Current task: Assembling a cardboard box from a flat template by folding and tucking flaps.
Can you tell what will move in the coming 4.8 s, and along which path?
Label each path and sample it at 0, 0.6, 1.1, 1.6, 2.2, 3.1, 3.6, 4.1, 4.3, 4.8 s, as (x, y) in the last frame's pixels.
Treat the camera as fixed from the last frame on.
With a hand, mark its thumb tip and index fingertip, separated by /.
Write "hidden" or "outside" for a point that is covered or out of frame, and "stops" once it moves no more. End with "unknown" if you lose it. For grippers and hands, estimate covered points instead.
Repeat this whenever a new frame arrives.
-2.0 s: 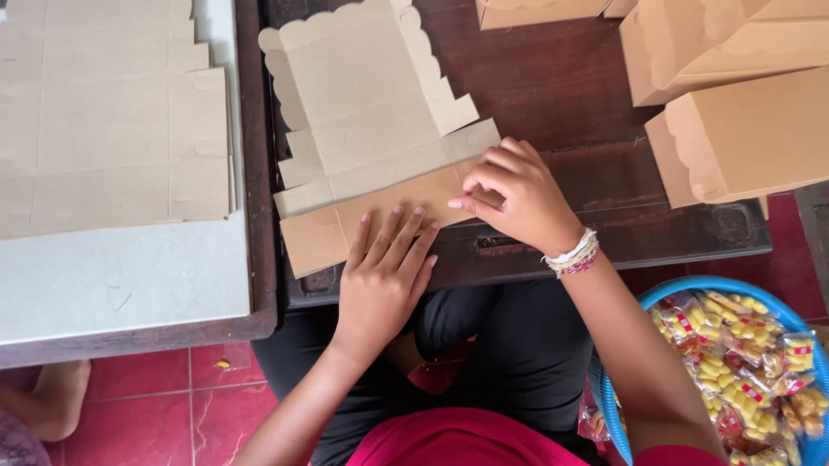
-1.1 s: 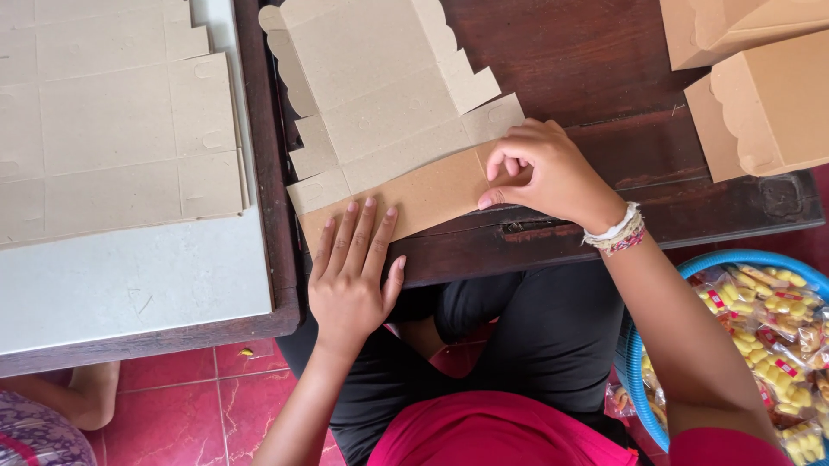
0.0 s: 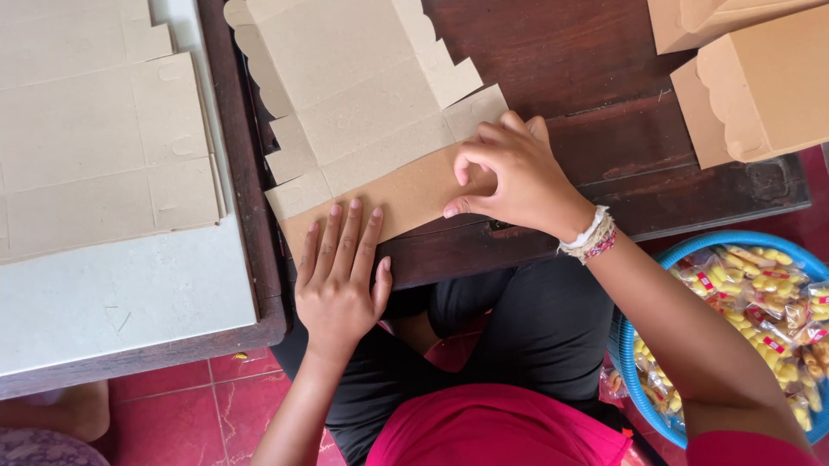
left hand: (386, 256)/(379, 208) (384, 254)/(381, 208) (342, 272)/(354, 231) (342, 272)/(352, 237) (340, 274)/(354, 236) (339, 278)/(346, 239) (340, 277)/(348, 239) (340, 278)/(347, 237) (340, 278)/(348, 239) (337, 283)/(348, 245)
right hand: (447, 215)/(469, 183) (408, 233)/(434, 199) (406, 231)/(434, 202) (371, 246)/(398, 215) (364, 252)/(376, 207) (358, 249)/(366, 211) (397, 234)/(413, 194) (419, 223)/(438, 185) (431, 217)/(454, 178) (462, 198)/(492, 159)

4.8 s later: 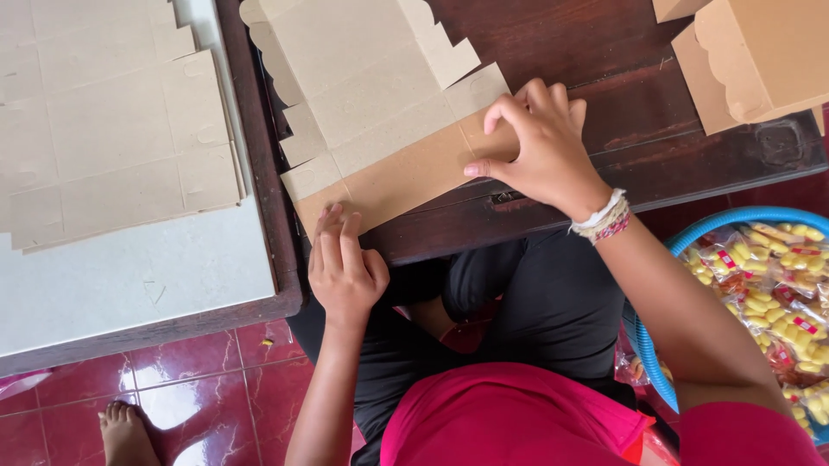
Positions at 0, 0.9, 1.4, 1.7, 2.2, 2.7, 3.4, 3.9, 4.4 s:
scalloped cardboard box template: (374, 93) (379, 92) (415, 100) (425, 151) (440, 198) (488, 156) (480, 148) stops
left hand: (348, 256)/(356, 219) (401, 209)/(354, 164) (447, 203)/(444, 202) (389, 260)/(423, 271) (325, 276)/(333, 307) (338, 229)/(356, 211) (351, 272)/(366, 250) (358, 243)/(343, 212) (363, 227)/(349, 210)
right hand: (465, 174)/(493, 134) (533, 113)/(522, 101) (539, 182)/(547, 157) (541, 260)/(542, 259) (523, 241)/(505, 244) (515, 235)/(498, 235) (441, 296)/(422, 249) (406, 234)/(406, 229) (413, 229)/(411, 233)

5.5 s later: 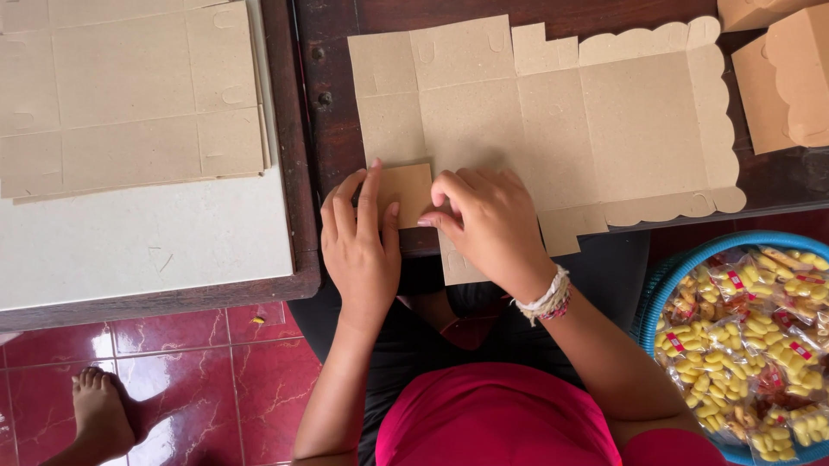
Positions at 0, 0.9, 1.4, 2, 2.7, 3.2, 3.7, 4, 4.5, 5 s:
scalloped cardboard box template: (534, 145) (534, 144) (532, 143) (534, 145) (532, 139) (540, 141) (546, 139) (554, 136) (549, 134) (546, 136)
left hand: (394, 198)/(373, 162) (371, 221)/(390, 209) (388, 257)/(407, 234) (396, 262)/(408, 236) (393, 261)/(408, 237) (464, 283)/(477, 273) (456, 268)/(483, 225) (464, 242)/(472, 222) (450, 230)/(463, 218) (453, 233)/(462, 218)
right hand: (427, 219)/(443, 205) (421, 222)/(438, 208) (409, 220)/(440, 205) (412, 226)/(431, 207) (487, 261)/(488, 221) (543, 254)/(512, 230) (548, 272)/(530, 230) (546, 285)/(552, 227) (583, 225)/(573, 203) (565, 172)/(562, 160)

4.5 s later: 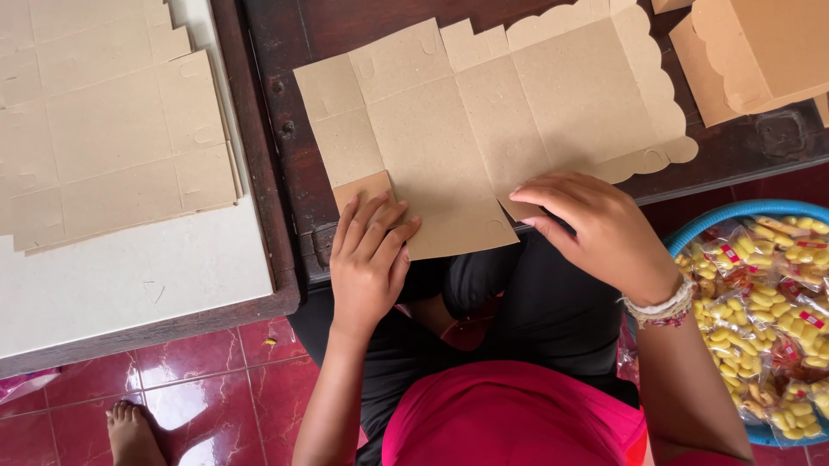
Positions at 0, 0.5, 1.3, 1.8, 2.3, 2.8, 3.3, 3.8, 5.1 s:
left hand: (403, 236)/(416, 222) (410, 238)/(418, 223) (389, 237)/(412, 221) (411, 231)/(405, 223) (410, 205)/(396, 212) (409, 192)/(391, 199) (404, 187)/(393, 160) stops
right hand: (531, 216)/(517, 196) (509, 168)/(504, 157) (541, 222)/(502, 209) (510, 208)/(499, 197) (485, 211)/(512, 193) (477, 193)/(501, 155) (478, 188)/(484, 186) (478, 199)/(511, 179) (453, 201)/(484, 175)

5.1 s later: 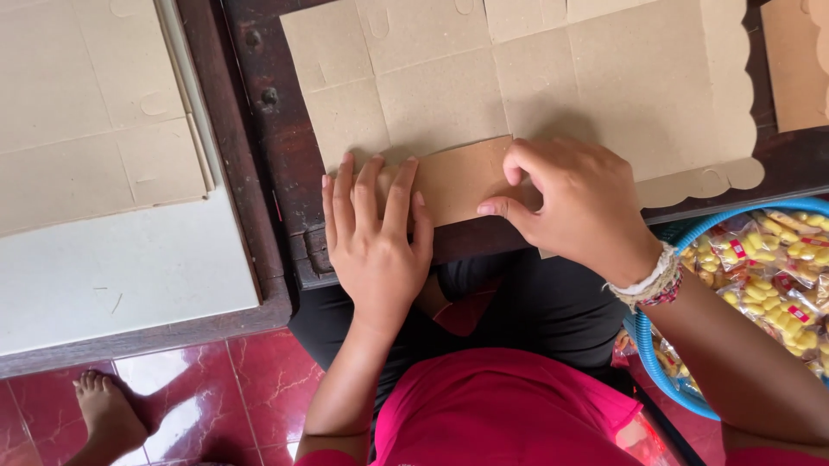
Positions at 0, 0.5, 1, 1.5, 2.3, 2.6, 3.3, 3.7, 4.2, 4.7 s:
scalloped cardboard box template: (512, 124) (512, 129) (512, 137) (512, 128) (513, 138) (510, 141) (510, 144) (511, 142) (509, 143) (512, 135)
left hand: (414, 189)/(412, 162) (407, 196)/(409, 166) (404, 202)/(409, 172) (408, 197)/(410, 167) (397, 208)/(398, 172) (399, 206)/(400, 176) (401, 206)/(400, 179) (401, 208)/(398, 179) (388, 142)/(368, 106) (384, 138)/(346, 91)
right hand: (477, 207)/(519, 181) (465, 213)/(523, 188) (465, 216)/(518, 189) (461, 214)/(500, 174) (445, 227)/(473, 191) (444, 230)/(467, 197) (421, 229)/(464, 197) (417, 232)/(461, 201) (415, 233)/(465, 204) (407, 232)/(436, 210)

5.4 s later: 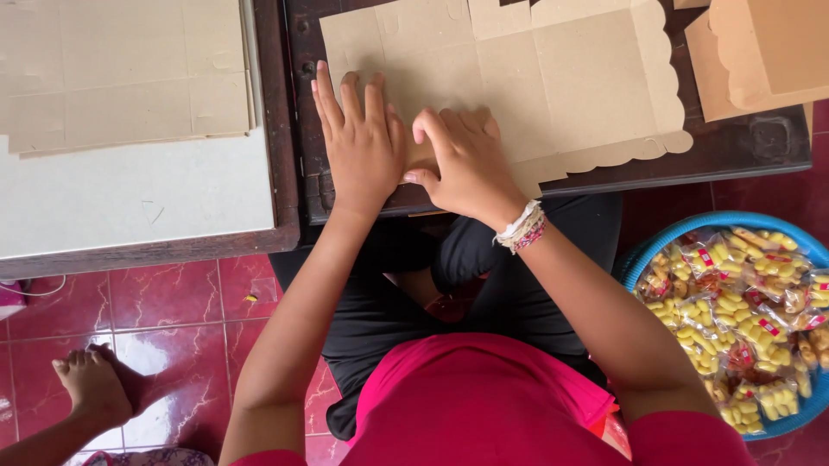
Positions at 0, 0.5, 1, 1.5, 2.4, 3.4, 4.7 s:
scalloped cardboard box template: (494, 106) (497, 108) (477, 106) (442, 167) (405, 64) (400, 107) (407, 109)
left hand: (385, 107)/(380, 81) (365, 170)/(356, 137) (354, 200)/(361, 198) (226, 278)/(224, 298) (430, 132)/(419, 140) (429, 176)/(441, 164) (429, 184)/(436, 177)
right hand: (411, 175)/(426, 142) (425, 219)/(431, 188) (494, 214)/(517, 169) (526, 181)/(521, 190) (560, 133)/(610, 100) (543, 142)/(526, 124) (539, 194)/(493, 178)

